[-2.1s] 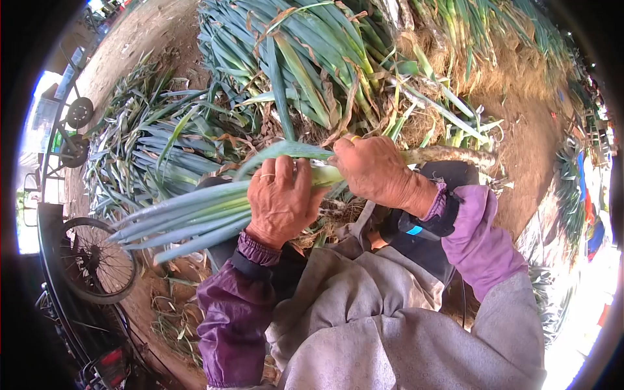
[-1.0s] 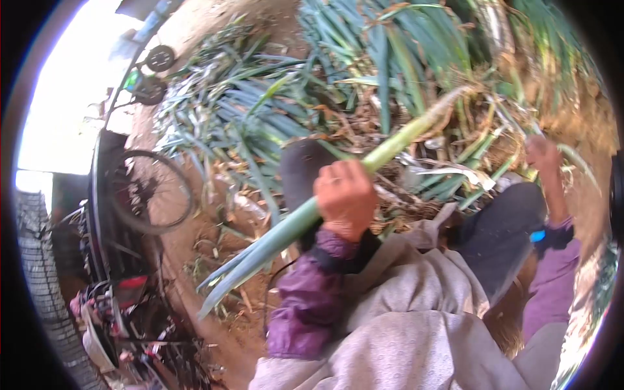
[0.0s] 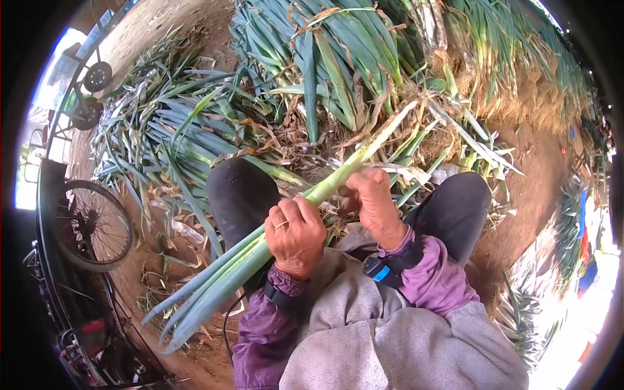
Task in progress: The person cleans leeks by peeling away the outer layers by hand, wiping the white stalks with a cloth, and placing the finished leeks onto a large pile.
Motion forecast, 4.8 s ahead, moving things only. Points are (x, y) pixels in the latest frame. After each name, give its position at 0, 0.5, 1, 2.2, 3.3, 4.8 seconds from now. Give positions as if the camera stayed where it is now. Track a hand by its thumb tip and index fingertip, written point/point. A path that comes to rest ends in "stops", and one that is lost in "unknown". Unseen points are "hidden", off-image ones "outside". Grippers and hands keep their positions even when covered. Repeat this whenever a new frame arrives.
leek with long white stalk: (322, 191) (312, 184) (266, 185) (358, 191) (373, 197) (362, 211)
dirt-speckled outer leek sheath: hidden hidden hidden hidden (387, 98) (403, 141)
left hand: (300, 210)/(295, 203) (294, 213)/(278, 210) (233, 234)/(228, 231) (348, 267)/(355, 245) (343, 279)/(371, 275) (353, 250)/(344, 243)
right hand: (351, 178)/(342, 182) (362, 164)/(360, 166) (520, 141)/(521, 142) (392, 187)/(383, 191) (371, 222)/(366, 222) (381, 205)/(382, 186)

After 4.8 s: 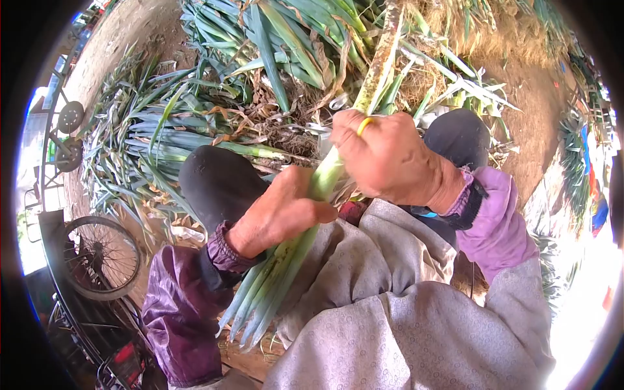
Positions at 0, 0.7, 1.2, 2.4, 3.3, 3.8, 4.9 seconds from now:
leek with long white stalk: (329, 171) (328, 166) (333, 197) (321, 179) (317, 145) (344, 159) hidden
dirt-speckled outer leek sheath: (373, 86) (352, 97) (464, 64) (366, 100) stops
thin white strip of leek skin: hidden hidden hidden (336, 180) (461, 69) (458, 49) hidden
left hand: (328, 218)/(320, 211) (303, 207)/(291, 196) (277, 257)/(270, 250) (311, 226)/(339, 220) (301, 200)/(327, 201) (332, 240)/(338, 229) unknown
right hand: (350, 158)/(344, 136) (367, 102)/(366, 97) (512, 10)/(505, 9) (339, 183)/(335, 191) (502, 120)/(490, 128) (464, 72)/(458, 84) unknown

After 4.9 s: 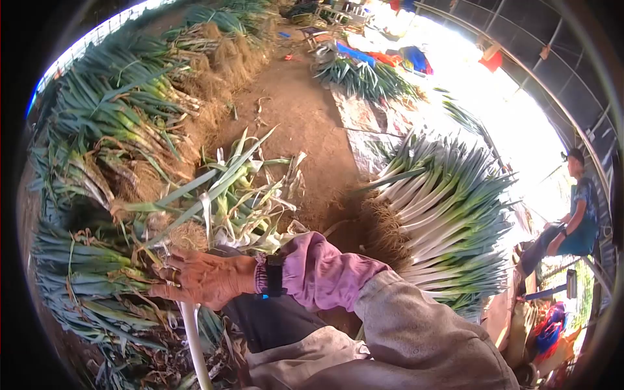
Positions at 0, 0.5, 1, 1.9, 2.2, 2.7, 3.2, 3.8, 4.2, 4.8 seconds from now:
leek with long white stalk: hidden (216, 378) outside outside (200, 389) outside (181, 379) (189, 368) stops
grey-brown wiping cloth: (232, 341) (232, 341) (232, 341) (232, 341) (232, 341) (237, 330) (220, 366) outside outside outside

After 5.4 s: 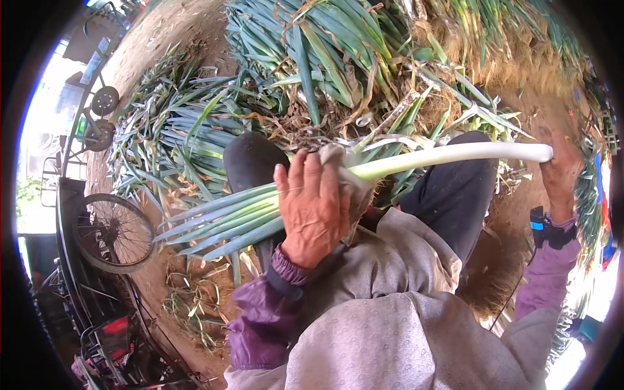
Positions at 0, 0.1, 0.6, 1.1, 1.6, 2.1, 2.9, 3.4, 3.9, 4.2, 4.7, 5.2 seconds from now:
leek with long white stalk: (366, 172) (362, 183) (358, 199) (366, 239) (382, 249) (382, 241) (379, 222) (378, 224) (375, 226) (384, 230) (359, 203) (389, 200)
grey-brown wiping cloth: (346, 180) (341, 201) (329, 202) (240, 243) (356, 242) (352, 233) (247, 230) (169, 243) (156, 230) (229, 214) (117, 250) (283, 194)
left hand: (332, 191)/(325, 159) (331, 201)/(325, 167) (323, 216)/(317, 180) (242, 252)/(230, 235) (350, 253)/(350, 250) (359, 251)/(345, 246) (251, 239)/(245, 230) (196, 229)/(185, 224) (164, 231)/(164, 226) (232, 224)/(229, 215) (115, 272)/(116, 273) (325, 215)/(330, 201)
right hand: (537, 138)/(547, 129) (536, 144)/(548, 132) (504, 208)/(506, 203) (525, 202)/(536, 204) (528, 214)/(536, 217) (529, 204)/(535, 204) (541, 183)/(546, 182) (551, 185)/(555, 177) (541, 186)/(546, 185) (538, 181)/(543, 184) (503, 244)/(505, 242) (510, 237)/(510, 223)

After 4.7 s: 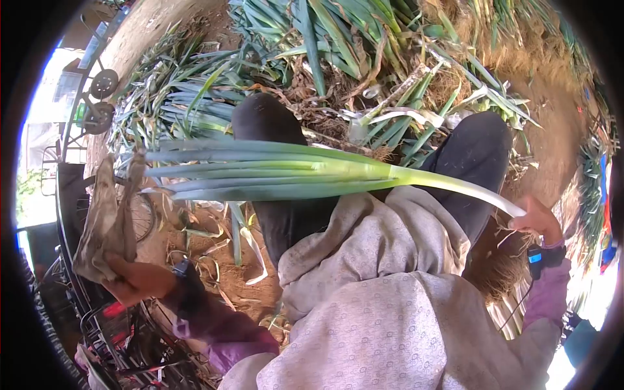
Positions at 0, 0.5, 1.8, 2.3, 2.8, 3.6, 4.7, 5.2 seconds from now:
leek with long white stalk: (366, 175) (399, 172) (367, 187) (421, 197) (546, 228) hidden (531, 332) (529, 327)
grey-brown wiping cloth: (107, 222) (288, 158) (229, 185) hidden hidden hidden hidden hidden
left hand: (106, 247)/(108, 249) (332, 182)/(337, 166) (220, 180)/(229, 158) unknown
right hand: (513, 226)/(515, 224) (521, 220)/(521, 206) (513, 222)/(511, 213) unknown

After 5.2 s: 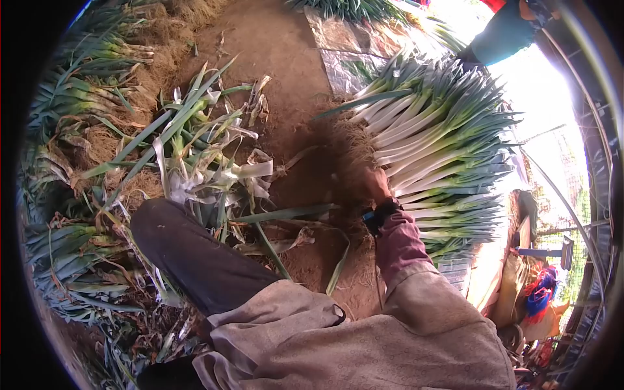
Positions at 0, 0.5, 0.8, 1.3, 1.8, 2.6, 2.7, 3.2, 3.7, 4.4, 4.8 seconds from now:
leek with long white stalk: (439, 144) (430, 136) hidden hidden hidden hidden hidden hidden hidden hidden hidden
grey-brown wiping cloth: hidden hidden hidden hidden (163, 321) (213, 310) (214, 315) (237, 320) (230, 309) (226, 299) (211, 294)
left hand: (196, 370)/(171, 358) outside (162, 356)/(129, 337) (175, 345)/(136, 328) (190, 365)/(170, 344) (155, 279)/(138, 268) (157, 268)/(133, 262) (213, 281)/(193, 261) (212, 293)/(192, 281) (201, 269)/(176, 255) (192, 272)/(183, 267)
right hand: (359, 181)/(368, 174) (352, 170)/(355, 170) (244, 201)/(247, 193) (139, 305)/(136, 303) (183, 340)/(174, 321) (228, 314)/(217, 303) (229, 318)/(217, 307) (241, 332)/(232, 320) (254, 322)/(245, 311) (234, 301)/(231, 289) (246, 287)/(240, 279)

